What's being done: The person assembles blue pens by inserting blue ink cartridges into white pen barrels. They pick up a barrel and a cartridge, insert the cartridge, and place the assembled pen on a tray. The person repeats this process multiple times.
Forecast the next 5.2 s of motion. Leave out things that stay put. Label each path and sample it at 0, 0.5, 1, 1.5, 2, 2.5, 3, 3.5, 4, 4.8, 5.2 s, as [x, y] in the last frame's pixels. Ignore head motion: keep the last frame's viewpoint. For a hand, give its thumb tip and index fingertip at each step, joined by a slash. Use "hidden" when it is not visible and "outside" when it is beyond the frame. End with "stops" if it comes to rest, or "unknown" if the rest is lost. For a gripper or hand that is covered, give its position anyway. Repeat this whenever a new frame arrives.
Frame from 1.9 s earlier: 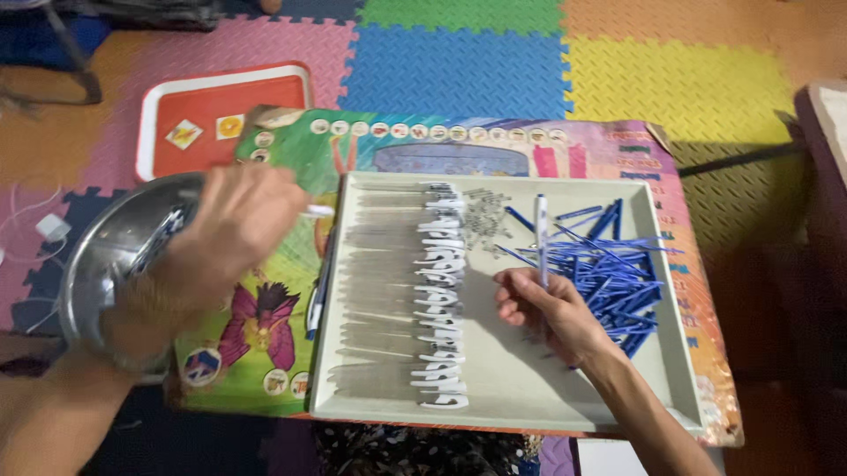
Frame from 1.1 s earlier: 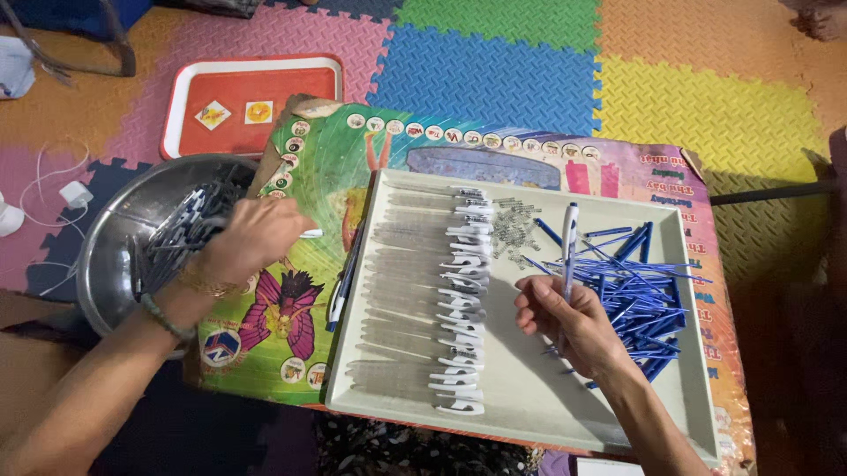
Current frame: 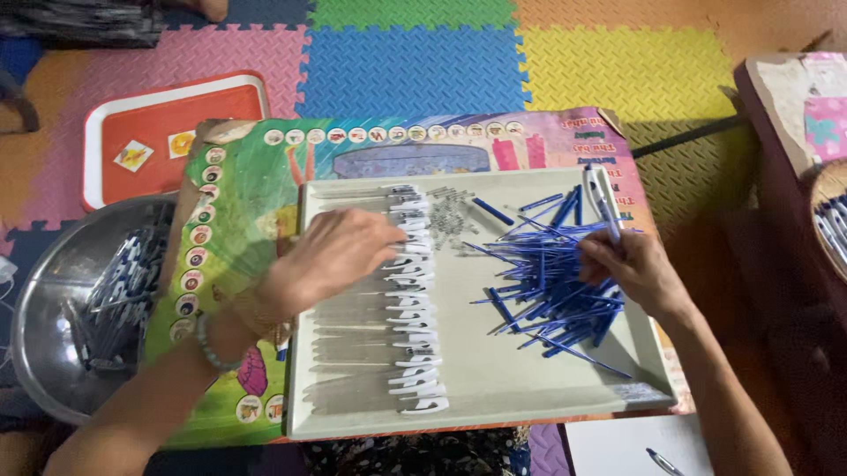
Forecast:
white and blue retractable pen: [606, 218] [630, 231] [611, 234] [628, 248] [686, 250] [630, 246] [619, 251] [607, 248] [580, 247] [410, 323] [498, 278]
clear pen barrel with white clip: [386, 247] [382, 193] [377, 192] [377, 192] hidden hidden hidden hidden hidden hidden hidden
clear pen with white clip: [285, 317] [285, 317] [285, 317] [285, 317] [285, 317] [285, 317] [285, 317] [289, 327] [260, 300] [378, 312] [397, 300]
left hand: [395, 255]/[397, 252] [384, 201]/[395, 186] [491, 253]/[499, 237] [467, 230]/[469, 224] [280, 287]/[257, 256] [287, 299]/[287, 262] [250, 303]/[291, 288] [290, 324]/[287, 329] [258, 337]/[240, 311] [365, 305]/[359, 258] [403, 300]/[411, 256]
right hand: [583, 247]/[580, 252] [602, 254]/[595, 261] [584, 259]/[577, 260] [611, 275]/[612, 266] [676, 253]/[630, 279] [618, 248]/[582, 281] [602, 256]/[573, 291] [586, 258]/[565, 296] [559, 259]/[540, 294] [399, 351]/[406, 375] [474, 285]/[450, 309]

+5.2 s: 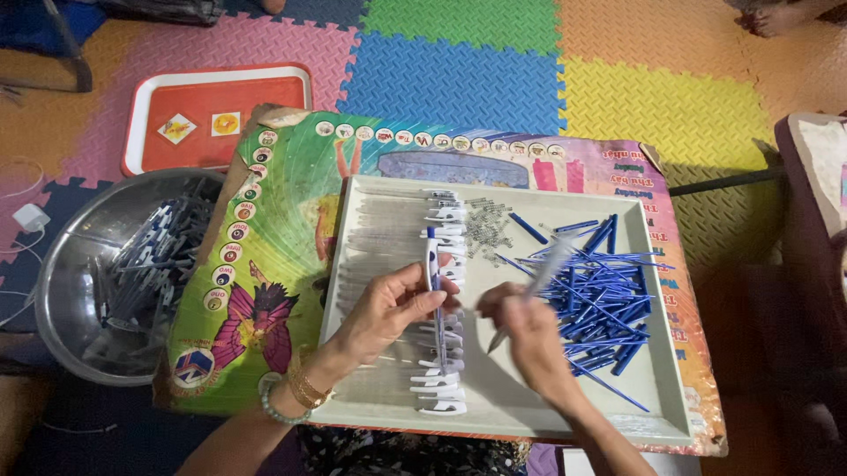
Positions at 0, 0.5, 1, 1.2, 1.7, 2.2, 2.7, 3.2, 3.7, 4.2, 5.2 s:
white and blue retractable pen: [532, 291] [554, 298] [557, 315] [538, 381] [574, 285] [645, 242] [555, 267] [541, 265] [589, 259] [616, 243] [607, 241]
clear pen with white clip: [437, 297] [447, 310] [452, 315] [455, 314] [456, 340] [445, 371] [482, 302] [470, 266] [481, 232] [474, 237] [415, 195]
thin blue ink cartridge: hidden hidden hidden hidden hidden hidden hidden [512, 289] [549, 280] hidden hidden
left hand: [442, 299]/[451, 258] [459, 314]/[466, 289] [469, 323]/[471, 298] [472, 320]/[470, 296] [473, 345]/[489, 319] [461, 374]/[491, 312] [491, 303]/[497, 303] [466, 264]/[475, 271] [469, 239]/[491, 235] [478, 254]/[487, 241] [426, 205]/[432, 183]
right hand: [509, 295]/[480, 316] [464, 297]/[476, 292] [466, 303]/[474, 301] [472, 320]/[470, 317] [510, 287]/[489, 270] [613, 255]/[596, 270] [543, 290]/[516, 284] [526, 293]/[517, 299] [574, 285]/[567, 288] [609, 265]/[609, 266] [598, 257]/[598, 250]

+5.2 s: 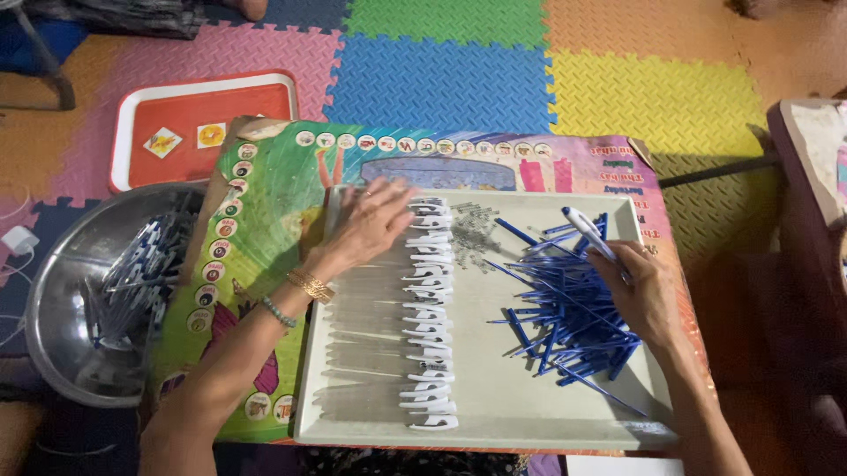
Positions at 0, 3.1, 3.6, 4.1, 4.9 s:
white and blue retractable pen: [598, 243] hidden hidden hidden [652, 249]
bunch of white and blue pens: hidden [158, 303] [139, 315] [122, 251] [262, 267]
left hand: [412, 215]/[418, 191] [185, 318]/[171, 313] [136, 334]/[129, 335] [157, 308]/[139, 315] [250, 252]/[256, 266]

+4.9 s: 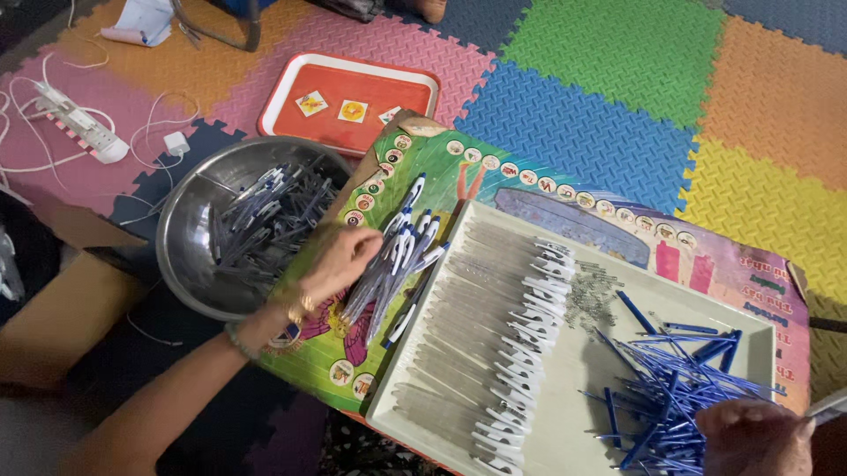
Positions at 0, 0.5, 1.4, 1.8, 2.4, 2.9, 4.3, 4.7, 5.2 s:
white and blue retractable pen: [814, 415] [782, 401] [790, 417] [710, 361] [701, 366] [674, 401] [727, 424] [731, 363] [778, 412]
clear pen with white clip: [402, 218] [407, 204] [447, 172] [558, 296] [566, 321] [560, 327] [530, 381] [538, 384] [537, 313]
thin blue ink cartridge: hidden hidden hidden hidden hidden hidden [595, 350] [617, 365] [667, 371]
left hand: [379, 243]/[377, 256] [413, 202]/[405, 198] [458, 179]/[469, 143] [564, 302]/[585, 285] [572, 332]/[590, 311] [571, 338]/[582, 314] [529, 397]/[575, 352] [533, 402]/[581, 360] [531, 310]/[540, 319]
right hand: [807, 423]/[752, 415] [779, 407]/[727, 415] [748, 382]/[725, 396] [627, 329]/[645, 324] [623, 330]/[634, 327] [589, 333]/[602, 344] [699, 428]/[722, 426] [695, 363]/[673, 371] [743, 396]/[751, 401]

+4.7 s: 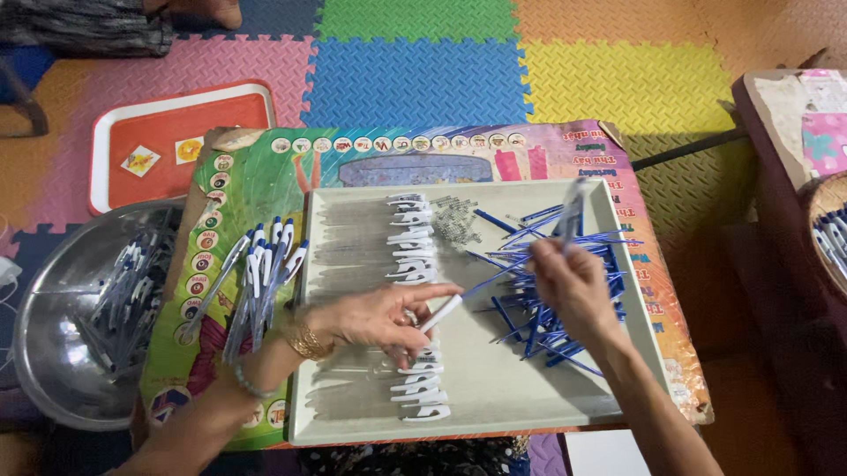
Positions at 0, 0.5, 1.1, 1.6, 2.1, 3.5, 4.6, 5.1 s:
white and blue retractable pen: [565, 231] [618, 252] [505, 229] [496, 211] [547, 213] [565, 255] [491, 286] [492, 311]
clear pen with white clip: [421, 331] [409, 267] [408, 215] [385, 222] hidden hidden hidden hidden
clear pen with white clip: hidden hidden hidden hidden [245, 283] [275, 307] [396, 306] [401, 303]
thin blue ink cartridge: [495, 276] [534, 261] hidden hidden hidden hidden hidden hidden
left hand: [425, 348]/[458, 290] [407, 266]/[419, 270] [426, 218]/[426, 218] [390, 234]/[399, 223] [260, 292]/[249, 264] [276, 298]/[295, 273] [410, 308]/[420, 282] [418, 309]/[425, 283]
right hand: [542, 245]/[531, 260] [589, 252]/[599, 252] [474, 242]/[462, 243] [475, 235]/[470, 224] [516, 231]/[505, 219] [520, 240]/[498, 275] [421, 287]/[429, 289] [415, 301]/[428, 304]

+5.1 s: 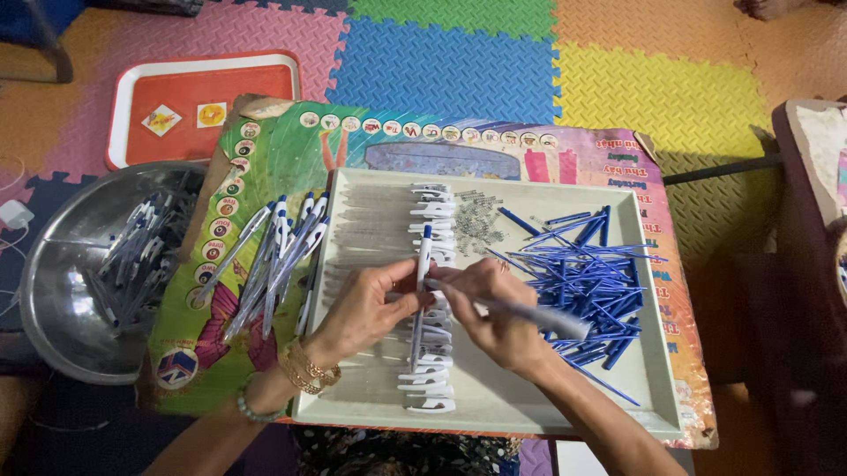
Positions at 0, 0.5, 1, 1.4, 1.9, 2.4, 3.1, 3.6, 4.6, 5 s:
white and blue retractable pen: [516, 309] [554, 252] [625, 213] [603, 270] [638, 206] [613, 213] [673, 213] [669, 219] [582, 223] [538, 260]
clear pen with white clip: [421, 291] [432, 306] [447, 343] [443, 323] [434, 241] [464, 227] [450, 207] [408, 193] hidden hidden
clear pen with white clip: hidden hidden hidden hidden hidden hidden hidden hidden [243, 229] [396, 268]
thin blue ink cartridge: hidden hidden [493, 301] [493, 286] [548, 225] [540, 224] hidden hidden hidden hidden
left hand: [438, 298]/[447, 273] [446, 317]/[467, 293] [446, 360]/[481, 295] [439, 336]/[478, 278] [425, 242]/[455, 227] [469, 235]/[475, 228] [465, 220]/[469, 206] [417, 209]/[429, 189] [260, 238]/[258, 228] [403, 274]/[412, 256]
right hand: [438, 290]/[450, 295] [501, 257]/[487, 229] [604, 224]/[578, 238] [568, 280]/[571, 268] [605, 209]/[595, 214] [584, 218]/[572, 219] [646, 222]/[649, 214] [642, 231]/[634, 229] [561, 214]/[525, 247] [465, 273]/[478, 264]

